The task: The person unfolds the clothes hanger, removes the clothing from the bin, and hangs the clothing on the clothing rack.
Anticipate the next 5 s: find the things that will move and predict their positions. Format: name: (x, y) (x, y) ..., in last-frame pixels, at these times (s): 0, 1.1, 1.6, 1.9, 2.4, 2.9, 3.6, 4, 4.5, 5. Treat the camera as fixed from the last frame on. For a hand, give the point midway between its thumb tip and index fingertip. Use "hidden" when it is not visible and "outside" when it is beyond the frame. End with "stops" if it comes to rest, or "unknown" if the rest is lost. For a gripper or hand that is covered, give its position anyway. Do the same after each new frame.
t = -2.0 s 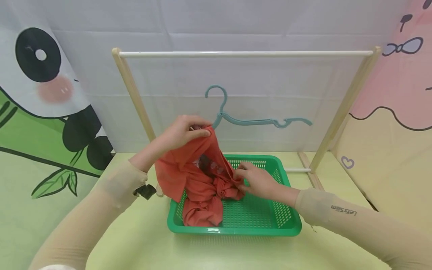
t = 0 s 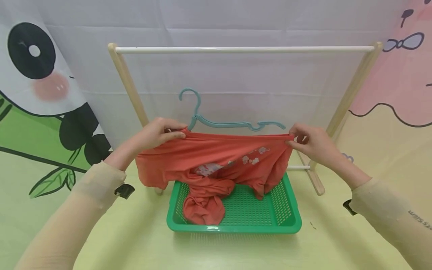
teal folding clothes hanger: (196, 117) (200, 122) (200, 123) (200, 123) (202, 122) (206, 123) (210, 124) (212, 122) (213, 120) (215, 119)
left hand: (182, 132) (183, 138) (184, 138) (184, 138) (185, 138) (189, 136) (193, 137) (194, 136) (196, 133) (196, 131)
right hand: (282, 141) (280, 144) (279, 144) (280, 144) (279, 146) (274, 146) (269, 143) (265, 140) (252, 134) (243, 129)

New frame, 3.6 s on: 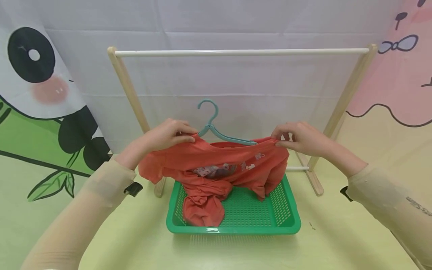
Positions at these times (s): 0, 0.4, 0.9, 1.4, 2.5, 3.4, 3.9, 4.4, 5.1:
coral red T-shirt: (214, 169) (215, 169) (215, 168) (215, 167) (213, 165) (220, 164) (230, 162) (236, 155) (234, 160)
teal folding clothes hanger: (209, 125) (211, 124) (212, 122) (214, 120) (212, 113) (221, 109) (231, 104) (236, 90) (233, 103)
left hand: (192, 139) (193, 138) (195, 135) (195, 132) (194, 126) (196, 123) (196, 121) (200, 109) (194, 114)
right hand: (268, 144) (263, 141) (250, 136) (241, 130) (239, 129) (247, 124) (256, 121) (263, 107) (258, 120)

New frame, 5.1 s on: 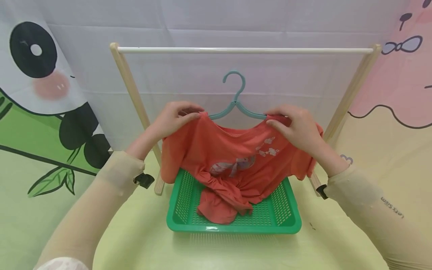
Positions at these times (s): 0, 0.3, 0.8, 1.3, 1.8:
left hand: (196, 112) (177, 103) (132, 93) (131, 103) (136, 110)

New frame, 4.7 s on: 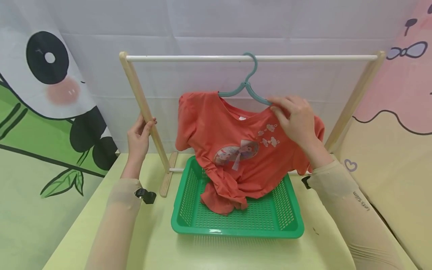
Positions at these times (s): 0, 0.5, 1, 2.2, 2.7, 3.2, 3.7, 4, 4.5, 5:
coral red T-shirt: (241, 149) (240, 148) (239, 147) (247, 147) (247, 147) (247, 149) (250, 152) stops
right hand: (263, 104) (262, 104) (263, 103) (209, 153) (204, 174) (210, 188) (213, 195) (213, 190) (217, 193) (221, 191)

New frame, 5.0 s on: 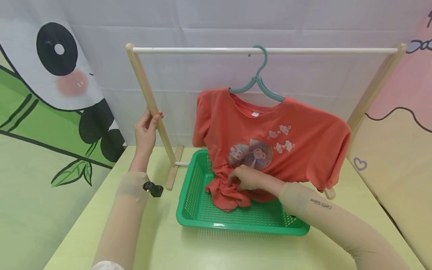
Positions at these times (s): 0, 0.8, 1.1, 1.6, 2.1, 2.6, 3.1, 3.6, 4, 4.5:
coral red T-shirt: (259, 149) (261, 146) (262, 145) (259, 144) (259, 145) (258, 145) (259, 145) (258, 145) (259, 141) (265, 136)
right hand: (227, 186) (233, 152) (236, 143) (230, 168) (228, 193) (225, 193) (232, 202) (233, 191) (236, 160) (245, 131)

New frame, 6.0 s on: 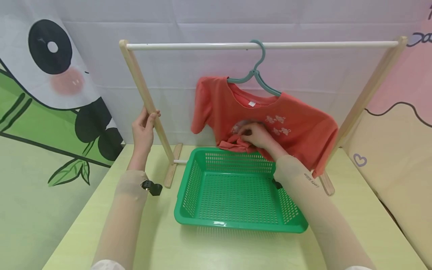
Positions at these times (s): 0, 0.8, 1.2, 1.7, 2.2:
right hand: (233, 136) (234, 152) (234, 148) (232, 139) (239, 120)

